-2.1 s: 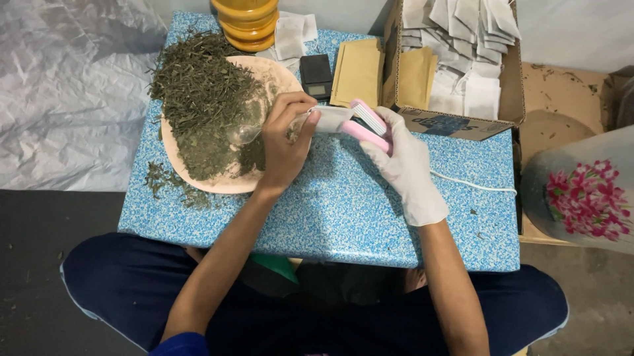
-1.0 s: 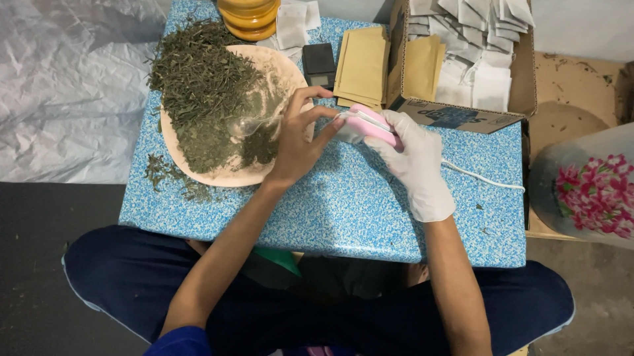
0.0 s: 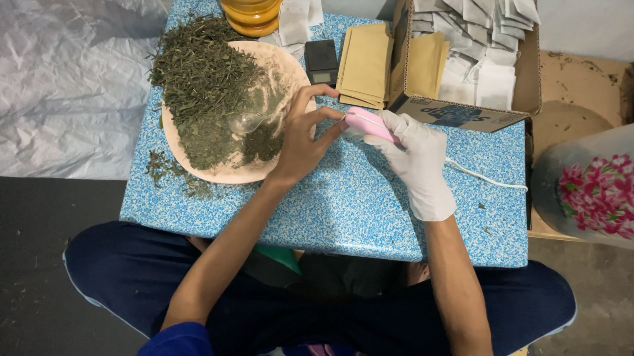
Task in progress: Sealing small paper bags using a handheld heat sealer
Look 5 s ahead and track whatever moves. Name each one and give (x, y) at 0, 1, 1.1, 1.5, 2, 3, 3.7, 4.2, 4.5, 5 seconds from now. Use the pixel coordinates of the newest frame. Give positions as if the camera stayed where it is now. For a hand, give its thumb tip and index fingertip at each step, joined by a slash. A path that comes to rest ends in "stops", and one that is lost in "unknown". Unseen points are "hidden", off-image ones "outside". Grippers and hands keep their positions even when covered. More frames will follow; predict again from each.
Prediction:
pink handheld heat sealer: (371, 125) (371, 124) (371, 124) (372, 125) (373, 125) (379, 123) (381, 122) (381, 124) (383, 124) (388, 122)
small white paper tea bag: (353, 132) (352, 132) (352, 132) (351, 132) (348, 130) (343, 121) (340, 117) (338, 119) (340, 119) (336, 107)
left hand: (349, 121)/(346, 120) (349, 120)/(342, 123) (350, 120)/(342, 123) (347, 118)/(341, 122) (342, 115)/(337, 118) (334, 109)/(329, 114) (332, 108)/(325, 111) (329, 108)/(323, 112) (327, 110)/(321, 113) (317, 107)/(316, 106)
right hand: (361, 141)/(373, 121) (363, 141)/(375, 126) (362, 141)/(375, 126) (363, 142)/(375, 127) (364, 143)/(377, 123) (368, 138)/(381, 120) (371, 138)/(384, 119) (371, 140)/(383, 122) (372, 140)/(384, 124) (370, 139)/(391, 105)

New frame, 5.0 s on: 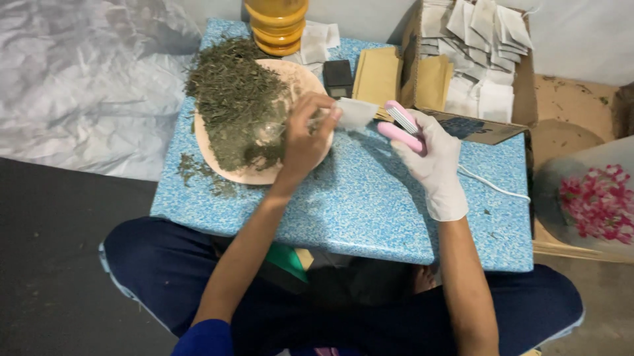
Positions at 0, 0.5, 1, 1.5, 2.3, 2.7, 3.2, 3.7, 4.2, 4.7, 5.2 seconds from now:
pink handheld heat sealer: (401, 129) (394, 127) (402, 128) (396, 122) (391, 131) (390, 134) (388, 138) (387, 122) (385, 129) stops
small white paper tea bag: (356, 114) (359, 121) (366, 125) (368, 127) (382, 127) (372, 139) (374, 136) (374, 122) (372, 138) stops
left hand: (339, 113)/(337, 113) (345, 117)/(343, 115) (354, 122)/(353, 119) (359, 121)/(356, 117) (369, 124)/(366, 120) (372, 127)/(372, 126) (371, 132)/(369, 131) stops
right hand: (385, 143)/(404, 113) (374, 144)/(395, 107) (387, 140)/(406, 120) (377, 141)/(399, 119) (375, 148)/(396, 129) (375, 146)/(398, 136) (373, 152)/(396, 138) (373, 140)/(399, 122) (372, 146)/(397, 129) stops

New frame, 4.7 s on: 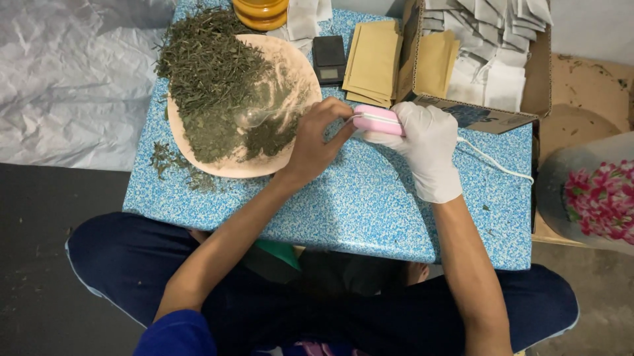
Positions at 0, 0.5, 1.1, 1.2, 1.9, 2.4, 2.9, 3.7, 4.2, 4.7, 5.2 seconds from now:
pink handheld heat sealer: (378, 121) (378, 120) (379, 120) (379, 120) (382, 119) (384, 119) (386, 117) (390, 115) (393, 113) (395, 112) (407, 108)
small white paper tea bag: (361, 132) (361, 131) (360, 131) (360, 131) (360, 127) (360, 126) (360, 122) (357, 119) (355, 116) (354, 113) (342, 100)
left hand: (359, 121)/(358, 120) (359, 121)/(358, 122) (360, 120)/(350, 124) (359, 120)/(350, 124) (360, 118)/(348, 124) (356, 117)/(347, 123) (355, 116)/(346, 121) (353, 113)/(343, 117) (351, 113)/(339, 111) (344, 109)/(335, 110) (323, 93)/(315, 104)
right hand: (365, 138)/(395, 121) (365, 139)/(396, 120) (367, 135)/(399, 123) (368, 135)/(400, 124) (372, 133)/(403, 123) (374, 128)/(406, 123) (375, 129)/(408, 123) (377, 127)/(410, 121) (379, 130)/(421, 125) (382, 127)/(422, 123) (390, 121)/(418, 124)

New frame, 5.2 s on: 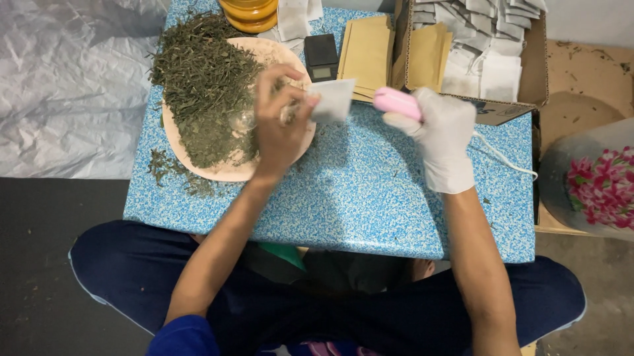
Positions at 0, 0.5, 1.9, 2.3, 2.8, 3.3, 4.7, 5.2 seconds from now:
pink handheld heat sealer: (398, 104) (391, 107) (375, 116) (371, 118) (370, 119) (370, 119) (363, 123) (364, 127)
small white paper tea bag: (332, 100) (342, 106) (354, 120) (354, 119) (353, 125) (352, 127) (329, 131) (333, 135)
left hand: (312, 93)/(305, 105) (328, 105)/(326, 109) (349, 118)/(343, 118) (350, 118)/(345, 119) (349, 121)/(345, 118) (350, 120)/(345, 119) (358, 134)/(355, 112) (363, 137)/(356, 116)
right hand: (382, 118)/(411, 119) (369, 130)/(399, 99) (354, 138)/(382, 105) (352, 138)/(376, 112) (355, 137)/(379, 111) (357, 136)/(384, 117) (367, 127)/(386, 115) (370, 127)/(390, 128)

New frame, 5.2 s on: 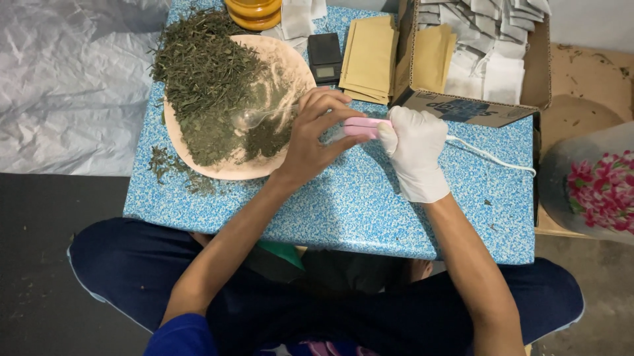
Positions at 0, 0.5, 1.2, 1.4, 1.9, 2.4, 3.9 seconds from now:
pink handheld heat sealer: (369, 128) (376, 123) (376, 124) (376, 123) (377, 121) (379, 122) (392, 116)
small white paper tea bag: (339, 134) (353, 130) (360, 136) (360, 135) (359, 133) (359, 134) (353, 123)
left hand: (369, 137)/(364, 116) (368, 133)/(366, 123) (366, 129)/(357, 127) (367, 129)/(359, 127) (367, 126)/(362, 124) (368, 126)/(362, 125) (349, 116)/(347, 113)
right hand: (377, 128)/(396, 129) (391, 122)/(402, 125) (391, 120)/(402, 127) (402, 120)/(404, 127) (395, 119)/(403, 125) (399, 119)/(405, 124) (407, 110)/(423, 124)

